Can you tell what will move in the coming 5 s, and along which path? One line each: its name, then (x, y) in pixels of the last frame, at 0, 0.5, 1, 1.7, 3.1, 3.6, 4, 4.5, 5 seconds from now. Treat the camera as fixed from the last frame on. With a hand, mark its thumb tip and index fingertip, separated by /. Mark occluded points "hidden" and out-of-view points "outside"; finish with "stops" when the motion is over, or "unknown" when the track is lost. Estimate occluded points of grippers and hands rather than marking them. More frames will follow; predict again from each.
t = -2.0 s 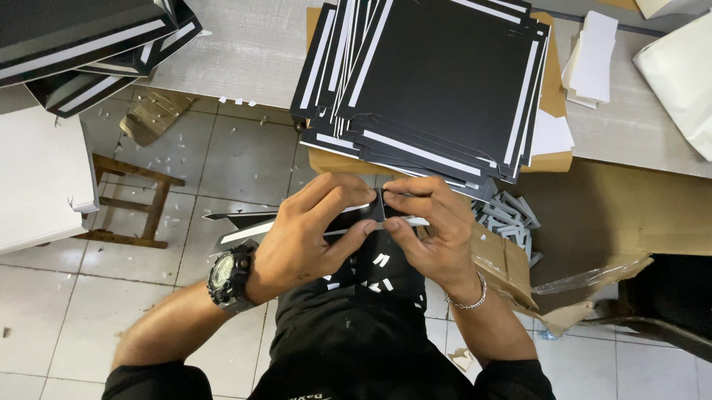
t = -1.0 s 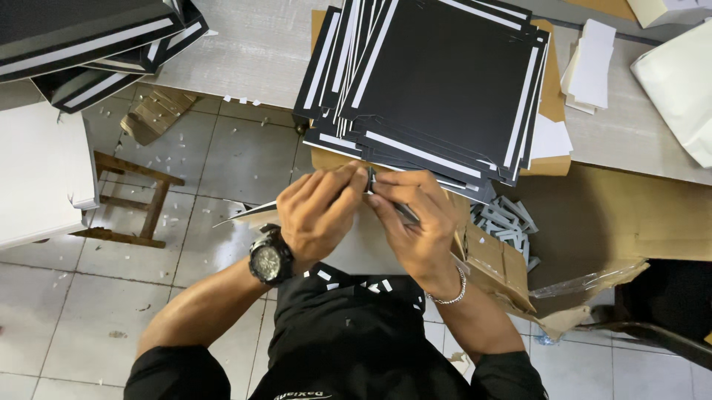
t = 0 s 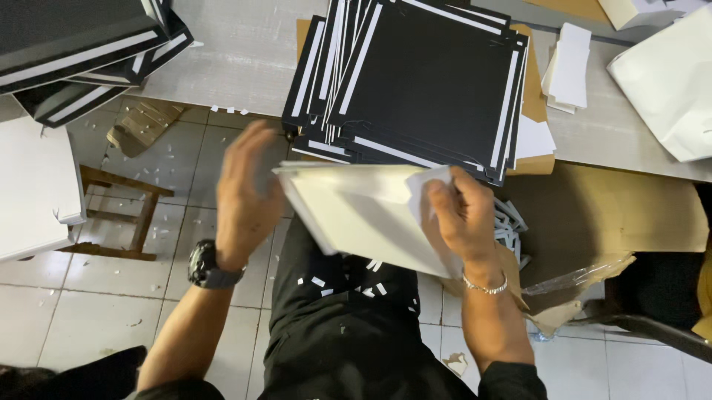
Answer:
black and white cardboard box tray: (373, 217) (360, 232) (366, 239) (372, 197) (369, 216) (366, 213) (365, 211) (364, 212) (365, 224)
left hand: (267, 173)/(269, 129) (382, 176)/(385, 159) (383, 186)/(391, 168) (346, 164)/(355, 137) (377, 212)/(367, 197) (374, 214)/(372, 198) (372, 212)/(376, 201) (370, 215)/(378, 204) (367, 209)/(367, 197)
right hand: (434, 188)/(432, 201) (405, 165)/(407, 161) (396, 167)/(394, 170) (434, 175)/(448, 161) (408, 194)/(375, 177) (383, 204)/(380, 185) (382, 207)/(379, 193) (380, 209)/(377, 192) (376, 213)/(371, 195)

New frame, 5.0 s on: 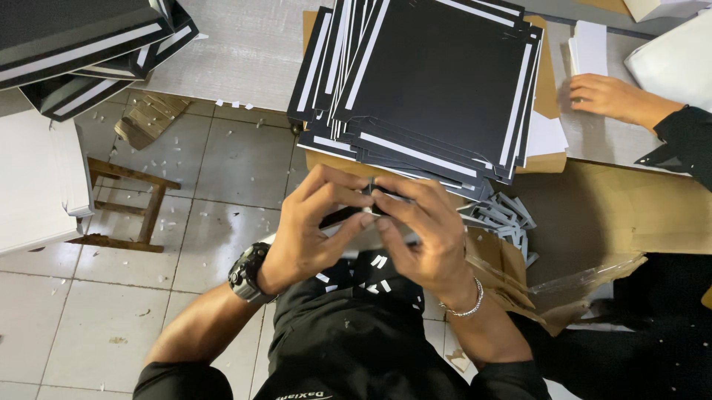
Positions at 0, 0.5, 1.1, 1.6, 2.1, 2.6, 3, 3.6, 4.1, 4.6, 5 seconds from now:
black and white cardboard box tray: (367, 228) (360, 245) (343, 211) (380, 214) (366, 246) (366, 248) (368, 210) (370, 224) (359, 238) (363, 229) (357, 240)
left hand: (369, 213)/(369, 200) (371, 214)/(358, 199) (233, 151)/(245, 146) (332, 186)/(340, 155) (370, 173)/(385, 151) (372, 177)/(387, 160) (332, 163)/(348, 147) (361, 193)/(372, 171) (359, 193)/(375, 177) (364, 196)/(377, 178) (356, 205)/(371, 180)
right hand: (378, 216)/(373, 198) (356, 208)/(373, 200) (471, 169)/(500, 127) (401, 161)/(405, 169) (394, 157)/(391, 153) (390, 160)/(390, 164) (426, 195)/(426, 207) (389, 177)/(389, 155) (390, 181)/(387, 177) (376, 196)/(385, 189) (374, 193)/(380, 191)

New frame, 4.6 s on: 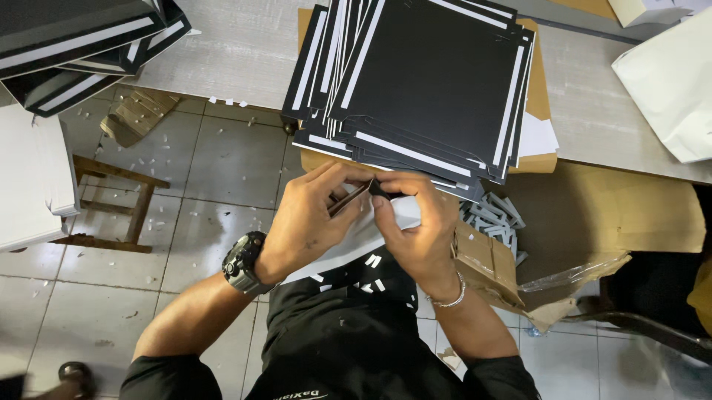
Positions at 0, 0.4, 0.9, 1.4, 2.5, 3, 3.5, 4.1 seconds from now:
left hand: (363, 195)/(376, 177) (356, 203)/(370, 178) (364, 220)/(368, 193) (366, 228)/(370, 211) (364, 213)/(370, 206) (368, 195)/(370, 205) (296, 154)/(298, 147) (277, 199)/(280, 179)
right hand: (376, 194)/(384, 188) (373, 192)/(379, 190) (373, 210)/(374, 199) (381, 215)/(381, 206) (378, 207)/(383, 198) (376, 202)/(380, 196) (407, 206)/(424, 163) (437, 170)/(436, 173)

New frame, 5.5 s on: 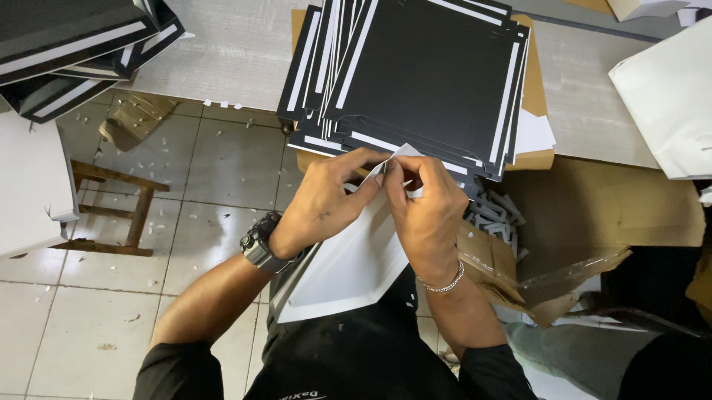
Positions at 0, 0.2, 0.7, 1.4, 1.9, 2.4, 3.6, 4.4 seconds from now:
black and white cardboard box tray: (356, 247) (357, 244) (349, 223) (359, 242) (364, 226) (367, 225) (361, 216) (359, 222)
left hand: (384, 176)/(395, 158) (379, 177)/(395, 158) (338, 158)/(354, 132) (354, 185)/(377, 176) (382, 212)/(362, 182) (375, 210)/(364, 186) (355, 216)/(367, 205) (356, 223)/(358, 198)
right hand: (395, 157)/(395, 165) (394, 162)/(397, 166) (394, 249)/(404, 267) (387, 175)/(383, 174) (385, 184)/(381, 178) (379, 188)/(374, 182) (392, 202)/(378, 192) (379, 204)/(367, 194)

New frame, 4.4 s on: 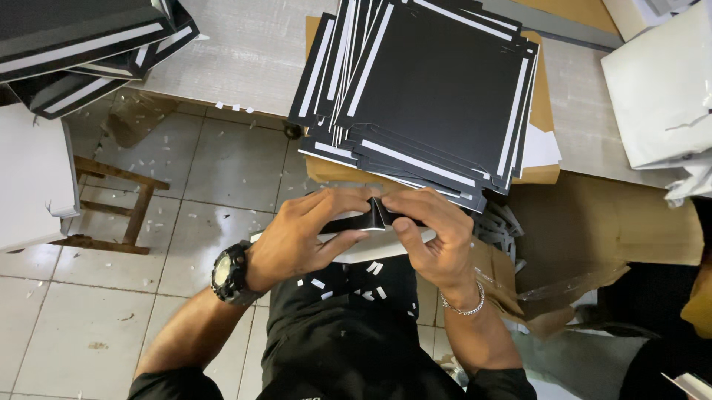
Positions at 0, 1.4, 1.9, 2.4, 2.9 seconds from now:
black and white cardboard box tray: (373, 231) (362, 236) (351, 250) (326, 252) (158, 240)
left hand: (369, 232)/(372, 207) (366, 227)/(375, 208) (368, 222)/(368, 192) (299, 212)/(303, 239) (132, 249)/(139, 263)
right hand: (395, 213)/(381, 203) (377, 219)/(371, 203) (360, 207)/(370, 204) (364, 164)/(359, 157) (206, 190)/(180, 142)

